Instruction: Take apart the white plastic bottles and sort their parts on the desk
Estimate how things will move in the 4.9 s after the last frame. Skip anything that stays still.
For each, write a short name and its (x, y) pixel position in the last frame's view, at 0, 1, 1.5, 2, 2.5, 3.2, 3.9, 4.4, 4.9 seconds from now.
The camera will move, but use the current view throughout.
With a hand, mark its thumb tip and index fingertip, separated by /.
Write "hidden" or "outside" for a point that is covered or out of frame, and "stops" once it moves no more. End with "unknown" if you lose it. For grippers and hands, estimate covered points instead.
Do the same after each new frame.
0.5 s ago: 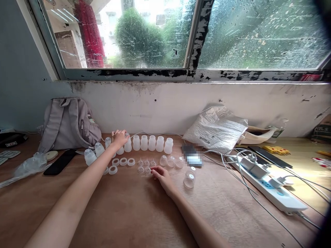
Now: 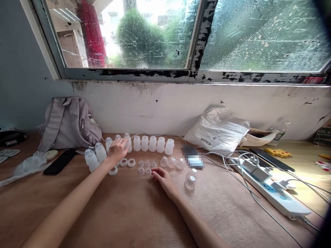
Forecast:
white plastic screw ring: (113, 171) (113, 171) (147, 169) (145, 174) (146, 177) (148, 179) (147, 177) (141, 175) (141, 173)
clear silicone nipple: (148, 172) (147, 171) (150, 173) (147, 174) (147, 177) (149, 179) (148, 179) (146, 177) (145, 175)
left hand: (128, 146)/(129, 142) (117, 173)/(116, 173) (145, 168)/(146, 166) (143, 171)/(146, 168) (147, 173)/(148, 172) (147, 183)/(152, 173) (146, 176)/(151, 173) (140, 169)/(145, 171) (143, 170)/(144, 175)
right hand: (153, 172)/(151, 172) (150, 174)/(150, 173) (153, 175)/(152, 170) (152, 174)/(151, 170) (150, 173)/(149, 174) (150, 178)/(152, 178) (148, 177)/(150, 177) (148, 174)/(149, 179) (150, 174)/(151, 179)

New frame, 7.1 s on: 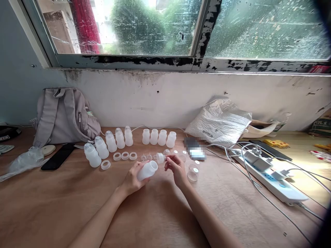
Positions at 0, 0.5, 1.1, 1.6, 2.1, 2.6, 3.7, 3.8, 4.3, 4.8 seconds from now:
white plastic screw ring: (160, 158) (156, 165) (156, 166) (156, 167) (155, 169) (156, 163) (158, 164) (157, 164) (158, 169) (155, 167)
clear silicone nipple: (164, 158) (160, 163) (160, 164) (160, 165) (159, 167) (159, 160) (161, 161) (161, 162) (163, 167) (159, 165)
clear plastic dome cap: (192, 176) (192, 176) (192, 176) (192, 176) (192, 176) (192, 176) (192, 176) (192, 176) (180, 178) (170, 164)
left hand: (150, 178)/(149, 162) (144, 176)/(146, 163) (144, 177)/(147, 165) (145, 178)/(148, 166) (144, 179)/(147, 166) (148, 172)/(151, 169) (151, 176)/(150, 163) (150, 176)/(149, 163) (150, 178)/(150, 165) (147, 178)/(147, 164)
right hand: (168, 158)/(167, 158) (165, 161)/(164, 162) (163, 161)/(164, 166) (163, 160)/(167, 169) (161, 162)/(166, 169) (159, 166)/(155, 159) (159, 165)/(156, 162) (165, 168)/(165, 168) (183, 175)/(181, 169) (177, 161)/(175, 155)

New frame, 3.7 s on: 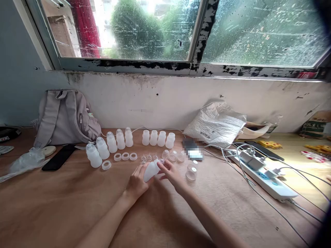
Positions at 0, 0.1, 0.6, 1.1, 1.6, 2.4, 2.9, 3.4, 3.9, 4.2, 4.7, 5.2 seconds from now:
white plastic bottle body: (151, 171) (150, 170) (150, 172) (146, 172) (148, 174) (147, 177) (148, 179) (143, 148) (137, 138) stops
white plastic screw ring: (158, 164) (157, 164) (158, 168) (155, 167) (158, 171) (158, 173) (158, 174) (152, 145) (139, 131) stops
clear silicone nipple: (161, 161) (160, 161) (162, 167) (159, 165) (162, 170) (162, 172) (163, 173) (156, 143) (139, 127) stops
clear plastic dome cap: (191, 174) (191, 174) (179, 177) (170, 164) (165, 169) (162, 172) (162, 173) (156, 143) (139, 127) stops
left hand: (151, 176)/(150, 163) (150, 176)/(149, 162) (150, 177)/(150, 164) (147, 178)/(147, 163) (149, 180)/(151, 165) (149, 184)/(151, 168) (149, 185)/(151, 169) (136, 163)/(131, 150) (128, 162)/(129, 156) (133, 165)/(135, 158) stops
right hand: (159, 164)/(156, 162) (165, 168)/(164, 167) (182, 174)/(180, 169) (176, 160)/(175, 155) (170, 166)/(170, 169) (167, 171)/(165, 166) (166, 172)/(164, 167) (155, 145)/(154, 140) (138, 132)/(137, 127) stops

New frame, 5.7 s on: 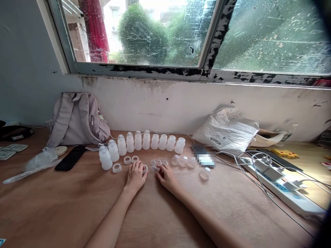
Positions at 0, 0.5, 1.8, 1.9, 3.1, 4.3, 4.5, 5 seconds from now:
white plastic screw ring: (144, 168) (150, 168) (155, 180) (155, 180) (158, 176) (163, 181) stops
clear silicone nipple: (154, 169) (156, 180) (156, 180) (157, 180) (157, 178) (163, 182) stops
left hand: (146, 171)/(145, 170) (151, 170)/(150, 168) (158, 178)/(158, 176) (157, 178)/(157, 176) (155, 170)/(155, 171) (163, 179)/(164, 178) (163, 178)/(163, 177) (159, 179)/(160, 178)
right hand: (157, 172)/(156, 168) (158, 182)/(156, 178) (165, 177)/(161, 174) (165, 177)/(161, 174) (163, 179)/(160, 174) (163, 176)/(165, 179) (163, 176)/(163, 177) (162, 177)/(160, 176)

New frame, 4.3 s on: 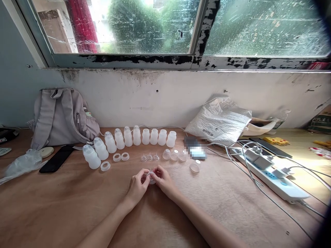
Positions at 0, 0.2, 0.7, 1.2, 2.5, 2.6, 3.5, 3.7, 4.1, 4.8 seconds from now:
left hand: (150, 175)/(152, 174) (150, 174)/(151, 173) (147, 176)/(148, 175) (151, 176)/(149, 176) (151, 176)/(151, 177) (152, 177)/(152, 175) (149, 176)/(151, 171) (149, 175)/(151, 170) (152, 180)/(156, 169) (154, 180)/(155, 167)

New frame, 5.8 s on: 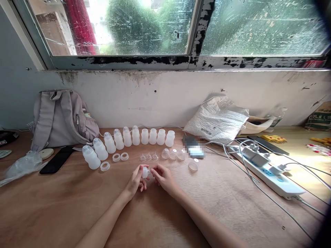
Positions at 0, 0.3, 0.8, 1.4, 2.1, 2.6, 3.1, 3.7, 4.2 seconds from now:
white plastic bottle body: (145, 136) (145, 136) (146, 136) (143, 157) (148, 168) (147, 169) stops
white plastic screw ring: (145, 172) (145, 171) (157, 160) (158, 158) (160, 158) (158, 163) (158, 164) stops
clear silicone nipple: (149, 173) (150, 170) (161, 160) (161, 160) (165, 158) (162, 161) (162, 162) (162, 163) (163, 165)
left hand: (143, 166)/(148, 168) (147, 166)/(150, 170) (147, 137)/(146, 132) (141, 157)/(142, 154) (149, 175)/(148, 160) (147, 174)/(147, 163) (147, 174)/(147, 163) stops
right hand: (151, 169)/(152, 174) (153, 168)/(156, 175) (163, 159)/(164, 164) (164, 159)/(164, 162) (168, 157)/(167, 157) (166, 160)/(166, 160) (166, 160)/(165, 161) (166, 159)/(166, 163) (165, 159)/(171, 168)

